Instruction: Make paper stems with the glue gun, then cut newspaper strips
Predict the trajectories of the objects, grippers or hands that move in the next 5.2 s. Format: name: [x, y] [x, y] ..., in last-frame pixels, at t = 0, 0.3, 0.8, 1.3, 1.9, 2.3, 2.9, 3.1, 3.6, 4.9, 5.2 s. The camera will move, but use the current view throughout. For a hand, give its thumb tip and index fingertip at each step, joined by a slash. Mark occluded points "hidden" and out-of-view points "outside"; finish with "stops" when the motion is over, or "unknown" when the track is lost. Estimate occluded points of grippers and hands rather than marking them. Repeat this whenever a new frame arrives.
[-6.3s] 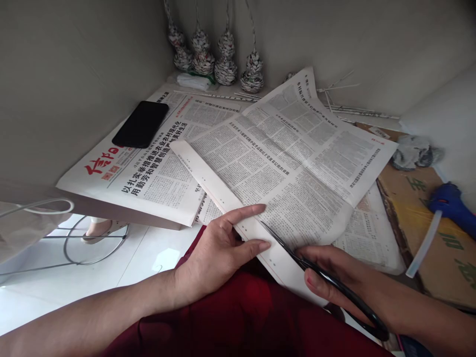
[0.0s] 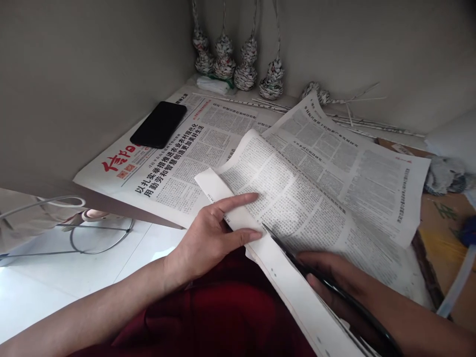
black-handled scissors: hidden [317, 276] [315, 275] [305, 266] [297, 259] [298, 262] [291, 258] [290, 257] [286, 257] [265, 246] [254, 237]
newspaper sheet: [320, 193] [316, 192] [316, 190] [316, 191] [316, 191] [316, 192] [313, 190] [311, 189] [311, 190] [291, 182] [286, 179]
folded newspaper strip: [279, 270] [278, 270] [279, 268] [276, 267] [272, 266] [273, 267] [269, 266] [268, 265] [264, 264] [244, 260] [237, 258]
left hand: [264, 232]/[257, 196] [262, 231]/[255, 194] [262, 232]/[255, 194] [265, 235]/[258, 196] [268, 240]/[262, 200] [265, 235]/[259, 197] [252, 228]/[247, 189] [251, 227]/[246, 188] [245, 221]/[242, 186] [226, 222]/[228, 183] [218, 223]/[221, 181]

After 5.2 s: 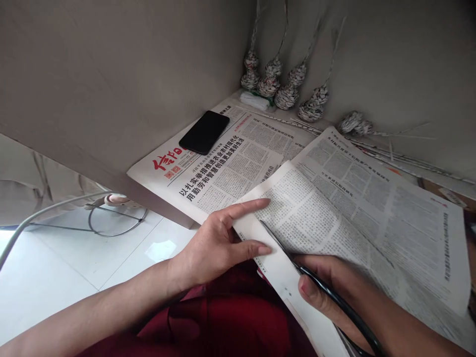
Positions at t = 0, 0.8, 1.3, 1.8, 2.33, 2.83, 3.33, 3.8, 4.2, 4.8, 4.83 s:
black-handled scissors: [309, 274] [301, 271] [294, 262] [290, 263] [287, 260] [286, 263] [283, 266] [283, 268] [288, 267] [282, 266] [282, 266]
newspaper sheet: [358, 222] [351, 219] [345, 216] [341, 214] [340, 214] [341, 213] [336, 212] [336, 213] [338, 214] [333, 212] [333, 212]
folded newspaper strip: [294, 296] [286, 292] [283, 288] [280, 289] [281, 295] [279, 297] [276, 302] [277, 306] [283, 315] [278, 312] [278, 312]
left hand: [274, 251]/[269, 203] [259, 231]/[258, 200] [258, 235]/[259, 201] [257, 233]/[258, 199] [259, 241]/[259, 203] [248, 221]/[253, 202] [243, 220]/[234, 203] [240, 217]/[233, 220] [241, 220]/[235, 225] stops
right hand: [289, 279]/[288, 295] [285, 288]/[283, 288] [277, 271]/[269, 278] [273, 271]/[268, 275] [269, 272]/[265, 273] [266, 273]/[266, 276] [265, 273]/[264, 278] [263, 273]/[267, 284] [270, 278]/[268, 285] [261, 284]/[261, 282] [261, 284]/[261, 281]

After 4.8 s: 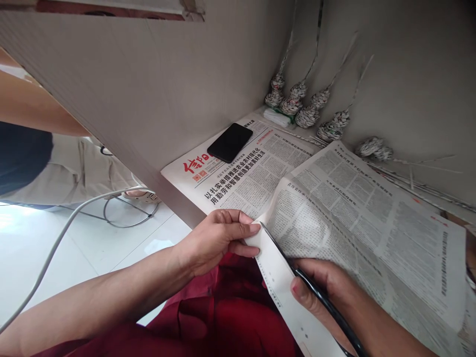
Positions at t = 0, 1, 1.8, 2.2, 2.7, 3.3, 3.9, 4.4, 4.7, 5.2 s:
black-handled scissors: [301, 277] [294, 272] [427, 325] outside outside outside outside outside [436, 285] [445, 330]
newspaper sheet: [351, 232] [348, 234] [348, 234] [338, 244] [368, 248] [446, 258] [388, 236] [434, 263] stops
folded newspaper strip: [299, 318] [296, 314] [304, 299] [327, 285] [327, 260] [334, 249] [353, 207] [359, 210] [359, 221] [354, 253]
left hand: [262, 226]/[256, 231] [263, 232]/[257, 236] [261, 204]/[253, 202] [326, 172]/[307, 169] [339, 173]/[329, 165] [351, 164]/[333, 158] [336, 131]/[333, 129] [323, 129]/[323, 129] [300, 144]/[299, 146] [291, 149]/[298, 155]
right hand: [281, 290]/[278, 289] [271, 282]/[278, 292] [391, 310]/[415, 340] outside unknown

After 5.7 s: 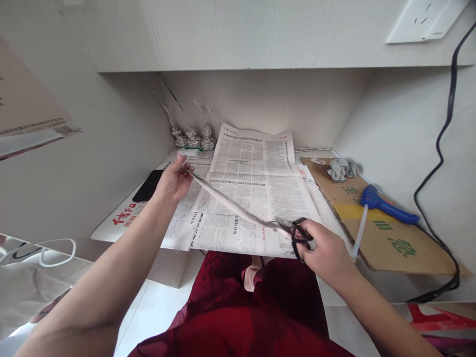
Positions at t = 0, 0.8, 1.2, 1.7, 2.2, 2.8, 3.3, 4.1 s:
black-handled scissors: [292, 232] [282, 252] [299, 272] [292, 270] [292, 261] [303, 264] [296, 266] [296, 267]
folded newspaper strip: [229, 202] [246, 200] [244, 195] [243, 198] [247, 203] [246, 203] [249, 204] [254, 209]
left hand: [179, 153]/[185, 159] [259, 203]/[259, 206] [252, 195]/[256, 198] [251, 200]/[255, 203] [265, 219]/[267, 215] [266, 220]/[268, 218] [263, 214]/[266, 218] [266, 219]/[272, 225]
right hand: [297, 235]/[296, 236] [274, 258]/[279, 259] [301, 287]/[298, 299] [291, 277]/[288, 295] [295, 258]/[273, 278] [315, 257]/[286, 284] [304, 265]/[296, 298] [301, 268]/[293, 300]

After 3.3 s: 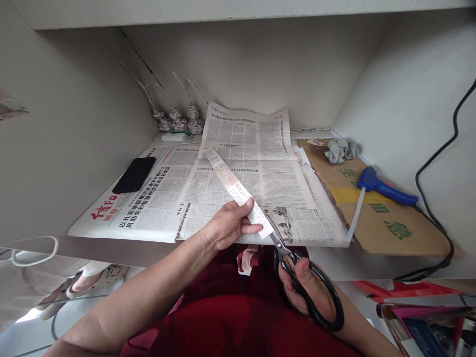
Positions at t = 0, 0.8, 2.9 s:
folded newspaper strip: [239, 192] [244, 198] [254, 210]
left hand: [254, 202]/[257, 207] [257, 208]/[264, 213] [264, 217]/[272, 222]

